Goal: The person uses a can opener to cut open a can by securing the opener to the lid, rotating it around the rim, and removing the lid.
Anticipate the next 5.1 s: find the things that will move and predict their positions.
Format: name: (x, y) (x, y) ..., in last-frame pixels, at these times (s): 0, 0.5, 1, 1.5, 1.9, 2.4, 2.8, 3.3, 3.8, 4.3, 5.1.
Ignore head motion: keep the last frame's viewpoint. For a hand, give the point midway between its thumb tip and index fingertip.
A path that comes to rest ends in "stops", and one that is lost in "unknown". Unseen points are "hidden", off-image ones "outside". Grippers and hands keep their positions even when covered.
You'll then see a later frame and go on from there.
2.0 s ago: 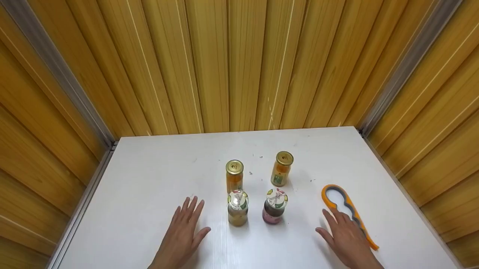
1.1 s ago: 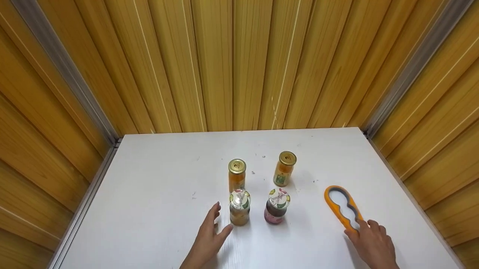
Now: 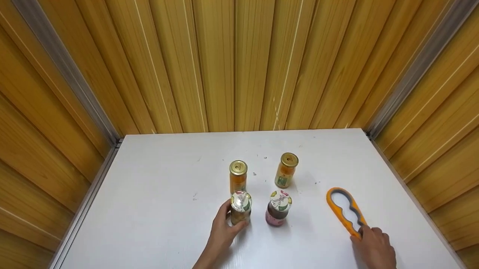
orange and gray jar opener: (350, 214) (350, 214) (353, 213) (345, 204) (333, 194) (301, 193) (267, 204) (247, 218) (247, 222) stops
short glass jar with yellow contents: (240, 214) (240, 214) (241, 214) (241, 214) (240, 217) (239, 222) (238, 227) (240, 231) (240, 232) (241, 232) hidden
white fruit-patterned jar lid: (241, 200) (240, 200) (241, 200) (241, 201) (241, 204) (240, 209) (239, 214) (242, 219) (243, 220) stops
left hand: (244, 212) (246, 208) (248, 207) (250, 207) (250, 212) (249, 217) (249, 220) (251, 228) (253, 228) (252, 226) (253, 224)
right hand: (359, 239) (360, 238) (362, 231) (355, 221) (344, 217) (318, 214) (285, 225) (263, 238) (261, 239) (260, 241) (257, 248)

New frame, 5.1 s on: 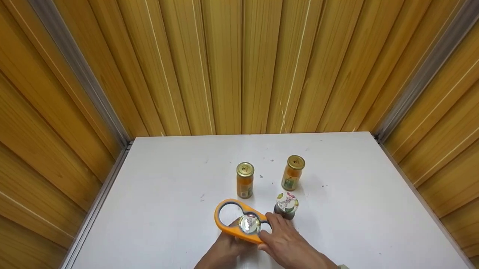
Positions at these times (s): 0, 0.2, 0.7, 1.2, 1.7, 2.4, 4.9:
orange and gray jar opener: (252, 225) (252, 224) (252, 224) (252, 223) (251, 224) (250, 225) (245, 236)
white fruit-patterned jar lid: (249, 223) (249, 222) (250, 222) (250, 221) (249, 222) (249, 223) (242, 236)
right hand: (264, 249) (265, 248) (263, 232) (260, 232) (260, 232) (268, 233) (261, 237)

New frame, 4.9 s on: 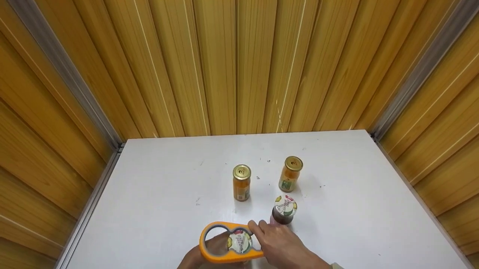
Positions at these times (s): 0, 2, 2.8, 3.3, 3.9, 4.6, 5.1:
orange and gray jar opener: (242, 241) (255, 243) (263, 242) (264, 243) (265, 242) (266, 239) (265, 235)
short glass jar with yellow contents: hidden (225, 244) (190, 193) (181, 184) (176, 177) stops
white fruit-patterned jar lid: (239, 241) (252, 242) (260, 241) (262, 242) (263, 242) (264, 239) (263, 235)
right hand: (259, 242) (271, 241) (278, 238) (277, 240) (278, 239) (280, 238) (280, 233)

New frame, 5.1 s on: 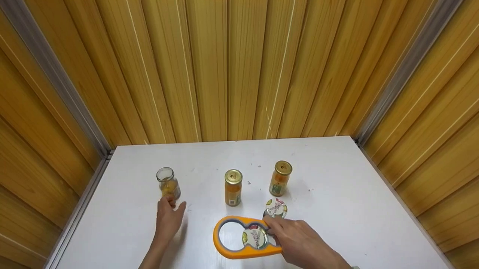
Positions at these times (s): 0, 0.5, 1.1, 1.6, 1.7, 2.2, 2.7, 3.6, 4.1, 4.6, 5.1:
orange and gray jar opener: (257, 237) (255, 235) (254, 239) (254, 245) (254, 246) (254, 248) (254, 247) (255, 246) stops
white fruit-patterned jar lid: (254, 237) (253, 234) (252, 239) (252, 245) (252, 246) (252, 248) (252, 248) (247, 247) (224, 234) (179, 213) (164, 209)
left hand: (183, 202) (227, 219) (243, 238) (248, 243) (250, 245) (250, 246) (250, 245) (245, 243) (222, 233) (177, 214) (162, 215)
right hand: (272, 235) (271, 234) (269, 236) (270, 243) (270, 244) (265, 244) (262, 248) (266, 242) stops

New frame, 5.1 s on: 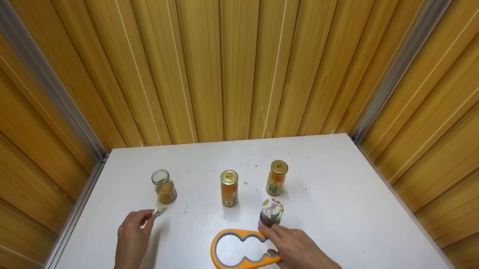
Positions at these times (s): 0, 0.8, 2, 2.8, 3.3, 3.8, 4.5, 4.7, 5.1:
tall orange jar with gold lid: (229, 188) (229, 188) (229, 188) (229, 188) (229, 188) (230, 188) (229, 191) (228, 193) (226, 202)
left hand: (158, 218) (164, 223) (165, 221) (203, 199) (223, 190) (234, 184) (236, 186) (236, 189) (234, 197)

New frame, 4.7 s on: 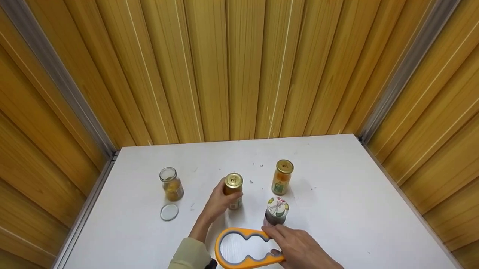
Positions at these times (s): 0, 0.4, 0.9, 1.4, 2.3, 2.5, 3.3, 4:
orange and gray jar opener: (259, 248) (257, 244) (256, 237) (254, 230) (243, 239) stops
tall orange jar with gold lid: (234, 191) (232, 200) (228, 219) (233, 237) (239, 246) stops
left hand: (242, 187) (240, 195) (237, 216) (243, 236) (249, 245) stops
right hand: (269, 244) (267, 243) (268, 238) (267, 233) (258, 241) (258, 241) (258, 244) (263, 247)

